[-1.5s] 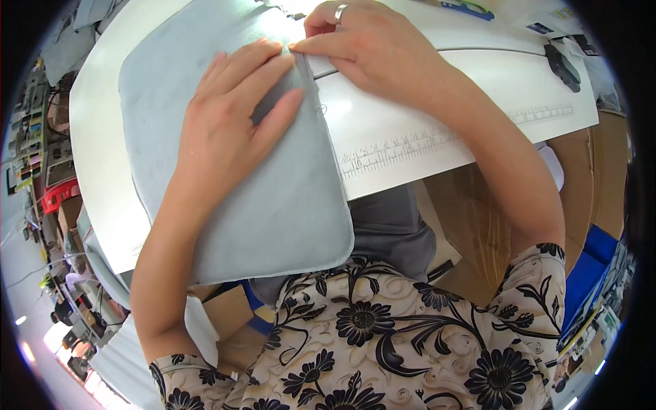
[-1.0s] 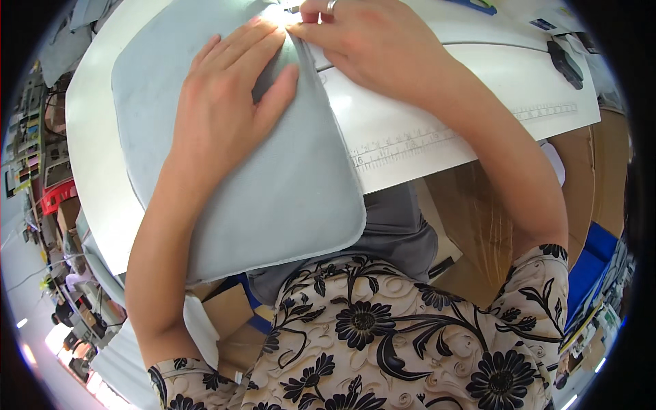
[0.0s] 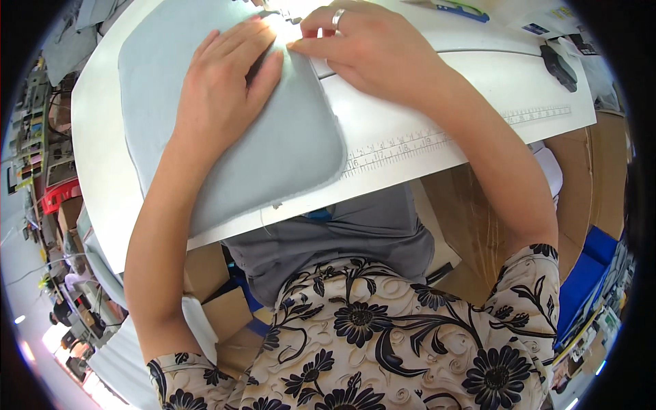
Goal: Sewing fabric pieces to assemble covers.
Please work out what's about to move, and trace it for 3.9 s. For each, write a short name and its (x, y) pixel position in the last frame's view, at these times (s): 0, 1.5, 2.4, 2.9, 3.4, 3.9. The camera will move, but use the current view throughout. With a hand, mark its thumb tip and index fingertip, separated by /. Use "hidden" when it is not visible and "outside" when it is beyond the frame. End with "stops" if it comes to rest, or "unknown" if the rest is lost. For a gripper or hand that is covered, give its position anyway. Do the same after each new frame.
gray padded fabric cover: (226, 108) (198, 66) (170, 48) (224, 101) (123, 166) (166, 146)
left hand: (277, 57)/(274, 33) (267, 87)/(273, 56) (248, 32)/(231, 13) (311, 200)/(276, 129) (102, 298)/(108, 274) (133, 260)/(131, 240)
right hand: (324, 54)/(308, 47) (328, 59)/(314, 57) (262, 267)/(225, 278) unknown

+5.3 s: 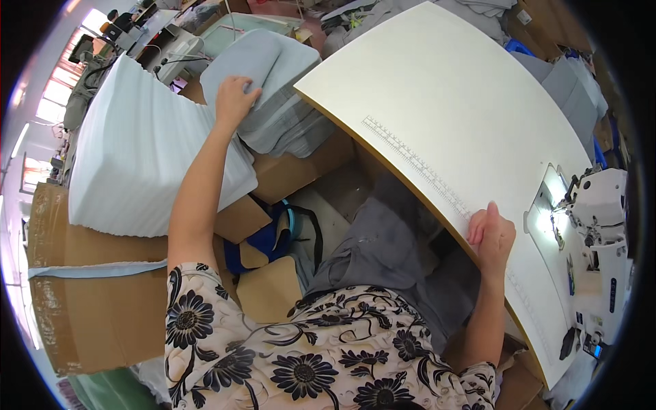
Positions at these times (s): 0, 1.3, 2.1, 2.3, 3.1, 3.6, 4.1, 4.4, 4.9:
light gray lining fabric panel: (244, 64) (410, 121) (478, 160) (464, 153) (458, 151) (470, 209) (513, 224) (515, 230) (514, 235)
white foam sheet: hidden hidden (97, 142) (97, 142) (61, 134) (474, 128) (470, 170) (498, 175) (483, 179)
left hand: (254, 82)/(245, 81) (353, 50)/(348, 56) (415, 122)/(417, 111) (195, 46)/(183, 38) (78, 74)/(75, 71) (383, 118)/(415, 118) (427, 221)/(468, 211) (448, 206)/(487, 207) (447, 235)/(479, 222)
right hand: (490, 204)/(474, 240) (468, 140)/(479, 120) (493, 211)/(502, 187) (493, 207)/(501, 183) (484, 204)/(492, 180) (470, 253)/(484, 231) (472, 269)/(480, 257) (472, 274)/(480, 261) (467, 282)/(477, 272)

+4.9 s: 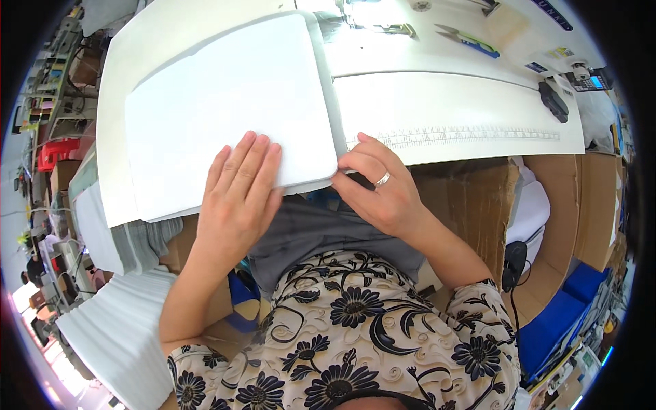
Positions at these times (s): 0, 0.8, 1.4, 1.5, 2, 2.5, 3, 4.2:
light gray lining fabric panel: (330, 97) (284, 112) (284, 112) (284, 112) (284, 112) (284, 112) (284, 112) (291, 160)
white foam sheet: (232, 111) (232, 104) (196, 103) stops
gray fabric panel with pocket seam: hidden (536, 201) (480, 182) (485, 184) (452, 230) (154, 260) (187, 153) (187, 183)
left hand: (269, 186)/(272, 145) (258, 139)/(250, 94) (186, 129)/(180, 102) (190, 127)/(185, 100) (426, 314)/(489, 292) (69, 286)/(51, 275) (214, 50)/(213, 32) (226, 104)/(218, 81)
right hand: (344, 191)/(337, 175) (388, 193)/(399, 182) (489, 200)/(493, 208) (494, 199)/(495, 204) (467, 324)/(460, 324) (297, 251)/(291, 216) (228, 60)/(231, 64) (269, 68)/(273, 55)

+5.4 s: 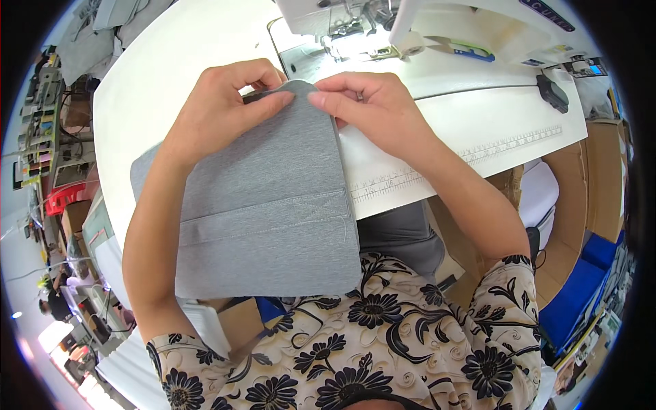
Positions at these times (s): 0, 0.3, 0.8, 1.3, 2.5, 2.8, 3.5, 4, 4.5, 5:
gray fabric panel with pocket seam: (256, 205) (259, 208) (260, 199) (259, 195) (261, 162) (259, 161) (238, 154) (249, 162) (261, 169) (262, 169)
left hand: (286, 98)/(276, 95) (293, 94)/(292, 87) (292, 90)/(292, 83) (297, 87)/(289, 83) (333, 208)/(335, 166) (306, 220)/(318, 183) (294, 213)/(306, 193) (311, 208)/(319, 193) (321, 210)/(335, 198) (322, 213)/(335, 197)
right hand: (313, 99)/(309, 97) (314, 105)/(311, 97) (341, 146)/(326, 136) (340, 145)/(329, 134) (390, 188)/(385, 178) (353, 190)/(331, 190) (314, 194)/(304, 200) (345, 185)/(331, 186) (346, 192)/(331, 197) (348, 188)/(337, 203)

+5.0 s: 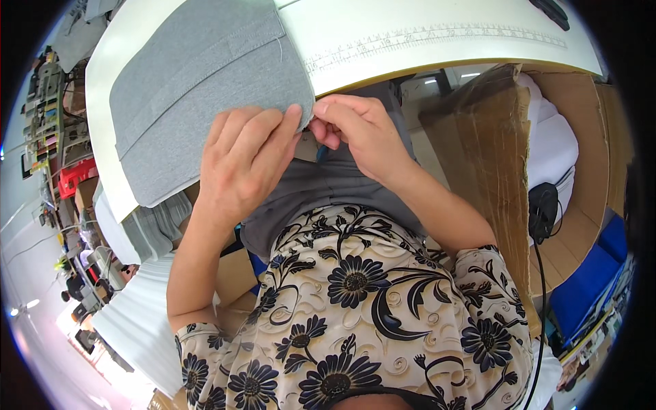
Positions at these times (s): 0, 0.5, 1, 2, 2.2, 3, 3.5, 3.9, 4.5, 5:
gray fabric panel with pocket seam: (207, 87) (208, 85) (198, 74) (197, 82) (194, 75) (185, 75) (179, 66) (179, 65) (175, 64) (172, 58)
left hand: (287, 139)/(294, 113) (281, 137)/(291, 113) (277, 110)/(277, 85) (281, 31)/(276, 14) (283, 39)/(275, 19) (277, 48)/(274, 22) (266, 24)/(263, 11) (269, 20)/(265, 13) (271, 13)/(263, 5) outside
right hand: (317, 109)/(306, 127) (322, 127)/(317, 120) (327, 130)/(322, 112) (342, 116)/(347, 115) (340, 115)/(342, 111) (336, 125)/(335, 109) (319, 94)/(317, 83) (319, 86)/(314, 76) (317, 75)/(314, 67) (304, 45)/(305, 39)

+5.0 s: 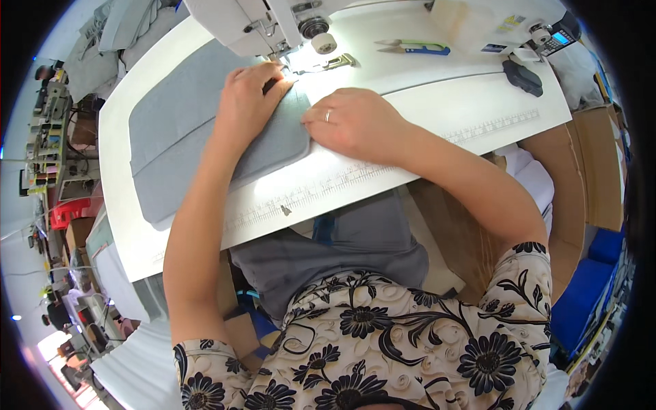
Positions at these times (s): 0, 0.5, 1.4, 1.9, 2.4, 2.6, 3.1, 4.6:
gray fabric panel with pocket seam: (210, 128) (213, 121) (214, 122) (194, 117) (184, 128) (186, 127) (202, 156) (274, 204)
left hand: (286, 83)/(278, 76) (293, 138)/(297, 110) (278, 140)/(296, 118) (270, 102)/(289, 85) (275, 95)/(280, 83) (275, 92)/(273, 86) (262, 93)/(271, 74) (291, 147)/(282, 116)
right hand: (322, 134)/(323, 129) (311, 119)/(307, 114) (331, 126)/(314, 117) (325, 94)/(309, 89) (321, 88)/(307, 83) (321, 88)/(307, 82) (324, 89)/(306, 81) (362, 137)/(344, 129)

